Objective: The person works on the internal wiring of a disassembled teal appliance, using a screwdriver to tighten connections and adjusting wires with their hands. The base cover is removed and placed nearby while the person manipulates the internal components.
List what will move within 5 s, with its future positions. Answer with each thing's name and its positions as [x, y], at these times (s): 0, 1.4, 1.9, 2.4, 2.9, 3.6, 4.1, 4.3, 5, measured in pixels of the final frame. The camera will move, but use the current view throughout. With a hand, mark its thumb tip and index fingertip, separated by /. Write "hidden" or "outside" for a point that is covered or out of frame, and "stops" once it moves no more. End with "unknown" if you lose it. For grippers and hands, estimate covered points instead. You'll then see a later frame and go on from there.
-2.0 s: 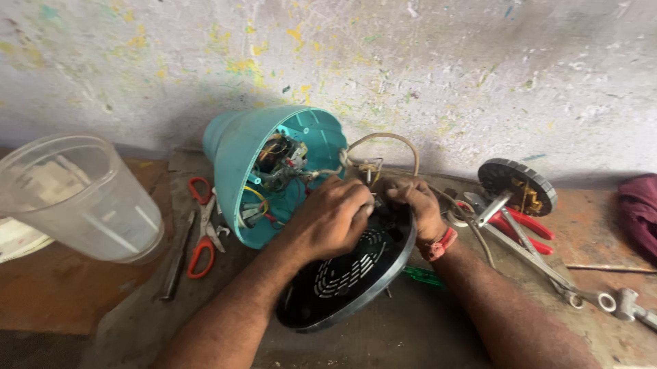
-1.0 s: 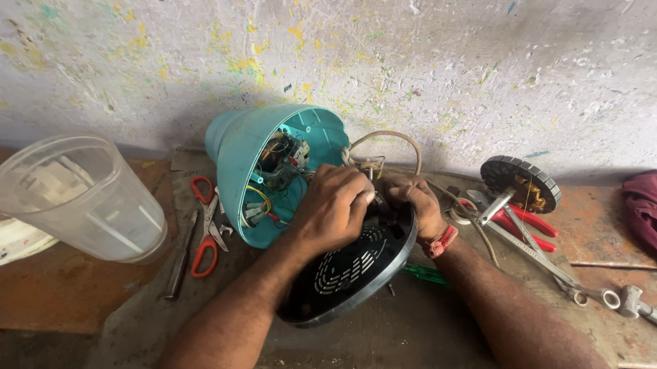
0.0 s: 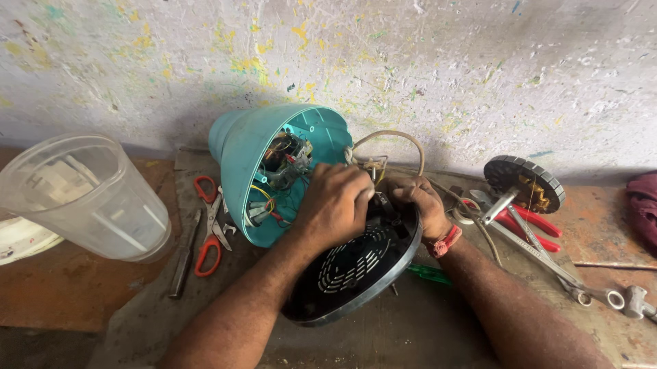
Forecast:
black vented base cover: [353, 262] [351, 268] [352, 263] [353, 263] [353, 267] [351, 258] [361, 266] [361, 266] [388, 269]
thin white wire: [378, 193] [378, 196] [377, 194] [377, 195] [379, 196] [345, 195] stops
left hand: [368, 191]/[367, 194] [371, 198]/[369, 197] [369, 200]/[366, 198] [363, 203]/[357, 203] [369, 197]/[365, 195] [341, 165]/[342, 159] [311, 158]/[310, 149] [295, 160]/[297, 152] [404, 238]/[412, 210]
right hand: [401, 191]/[387, 202] [396, 190]/[403, 209] [401, 196]/[389, 204] [400, 196]/[392, 209] [399, 197]/[395, 209] [403, 197]/[400, 210] [394, 198]/[386, 192] [392, 208]/[384, 192] [402, 220]/[392, 200]

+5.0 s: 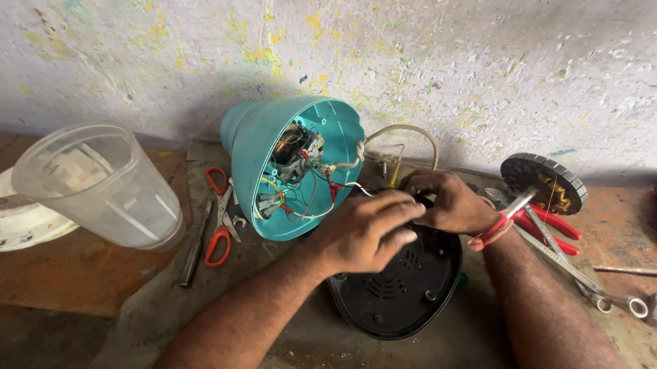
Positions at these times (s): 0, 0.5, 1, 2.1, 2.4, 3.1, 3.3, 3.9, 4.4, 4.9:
black vented base cover: [395, 269] [390, 261] [392, 263] [385, 280] stops
thin white wire: [353, 184] [353, 184] [353, 184] [353, 184] [353, 184] [344, 190] [319, 215] [343, 189] stops
left hand: [413, 238]/[422, 209] [339, 172]/[334, 159] [332, 193]/[318, 177] [265, 231]/[232, 213] [268, 224]/[222, 193] [268, 227]/[227, 193] [270, 228]/[228, 193] [266, 229]/[227, 193] stops
right hand: [411, 220]/[401, 199] [411, 202]/[406, 187] [401, 216]/[397, 187] [414, 184]/[416, 171] [390, 211]/[397, 194] [330, 241]/[312, 213] [327, 230]/[313, 211] [405, 180]/[403, 164] [429, 193]/[429, 185] [418, 179]/[420, 173]

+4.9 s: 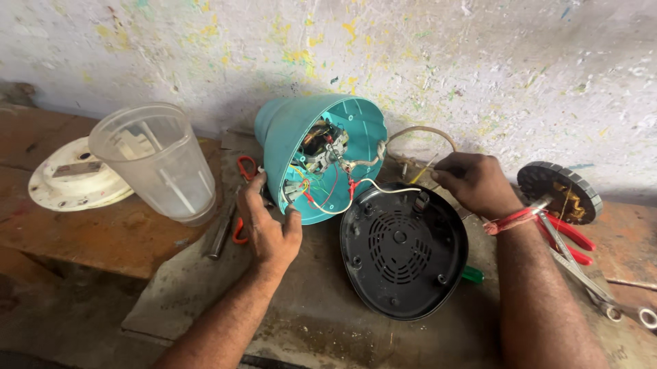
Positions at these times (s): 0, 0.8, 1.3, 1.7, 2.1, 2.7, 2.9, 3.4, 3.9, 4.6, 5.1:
green-handled screwdriver: [471, 275] [471, 275] [471, 275] [471, 275] [471, 275] [471, 275] [471, 275] [471, 275] [475, 279] [412, 154] [383, 167]
left hand: [291, 210]/[263, 175] [290, 208]/[262, 173] [290, 208]/[262, 174] [288, 207]/[260, 174] [291, 203]/[264, 173] [268, 112]/[271, 102] stops
right hand: [435, 175]/[437, 171] [424, 175]/[426, 168] [421, 175]/[423, 167] [422, 175]/[425, 167] [424, 176]/[425, 169] [423, 177]/[424, 167] [426, 174]/[427, 165] [465, 193]/[468, 188] [472, 283]/[473, 270] [426, 162]/[442, 146] [396, 182]/[411, 178]

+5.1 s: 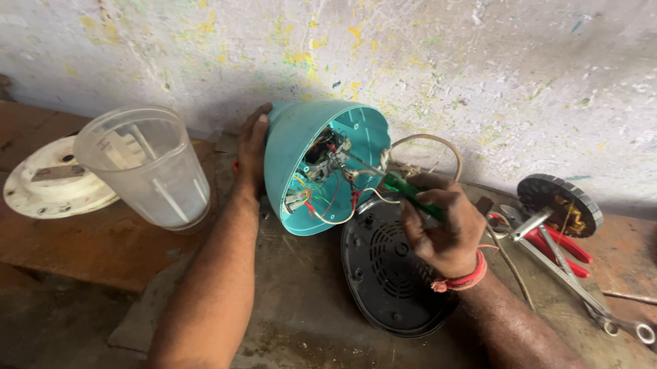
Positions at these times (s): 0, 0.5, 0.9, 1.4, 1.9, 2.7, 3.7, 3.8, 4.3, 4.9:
green-handled screwdriver: [395, 184] [390, 189] [388, 188] [387, 188] [388, 187] [391, 184] [388, 183] [387, 181] [378, 175] [400, 167]
left hand: [265, 119]/[274, 108] [264, 119]/[273, 108] [265, 119]/[274, 108] [265, 119]/[274, 108] [265, 119]/[273, 106] [276, 118]/[275, 107] [275, 118]/[284, 105] [272, 121]/[285, 105] [271, 121]/[284, 105] [342, 190]/[352, 154]
right hand: [408, 201]/[425, 198] [399, 209]/[415, 203] [399, 208]/[413, 204] [399, 211]/[409, 208] [400, 210]/[408, 205] [399, 200]/[411, 185] [395, 194]/[387, 179] [398, 192]/[389, 184] [397, 198]/[386, 177] [417, 164]/[417, 160]

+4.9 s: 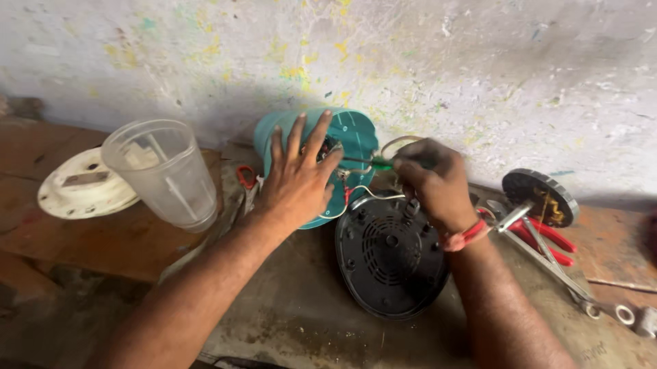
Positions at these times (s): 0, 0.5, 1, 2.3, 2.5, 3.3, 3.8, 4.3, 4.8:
green-handled screwdriver: [381, 164] [377, 176] [378, 176] [380, 175] [383, 175] [383, 175] [382, 176] [381, 178] [414, 171]
left hand: [331, 188]/[338, 155] [330, 179]/[327, 158] [327, 168]/[321, 159] [331, 165]/[325, 160] [332, 166]/[325, 160] [331, 167]/[323, 163] [331, 167]/[324, 162] [330, 165]/[324, 160] [333, 162]/[325, 157]
right hand: [395, 161]/[396, 158] [383, 193]/[383, 178] [392, 196]/[387, 181] [392, 183]/[400, 178] [393, 192]/[394, 183] [403, 191]/[399, 193] [402, 197]/[398, 193] [388, 199]/[393, 177] [431, 174]/[435, 171]

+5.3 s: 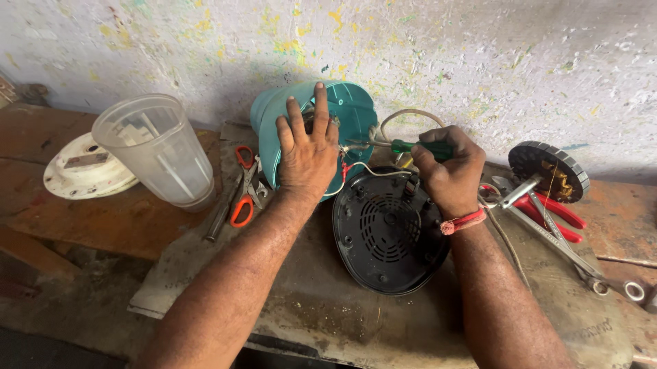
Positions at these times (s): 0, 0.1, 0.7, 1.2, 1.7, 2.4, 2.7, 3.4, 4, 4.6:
green-handled screwdriver: [404, 147] [403, 146] [404, 146] [404, 147] [403, 147] [424, 140] [397, 149] [384, 148] [382, 149] [377, 155]
left hand: [325, 135]/[316, 127] [327, 133]/[318, 124] [332, 136]/[329, 122] [322, 141]/[313, 136] [321, 137]/[316, 131] [318, 129]/[314, 129] [312, 132]/[324, 133] [317, 130]/[305, 133] [318, 129]/[306, 131] [321, 129]/[310, 131]
right hand: [420, 148]/[424, 144] [418, 149]/[423, 144] [419, 147]/[425, 144] [419, 148]/[423, 143] [416, 148]/[422, 144] [454, 143]/[458, 141] [413, 157]/[423, 149] [400, 151]/[409, 144] [391, 155]/[407, 153] [382, 164]/[402, 163]

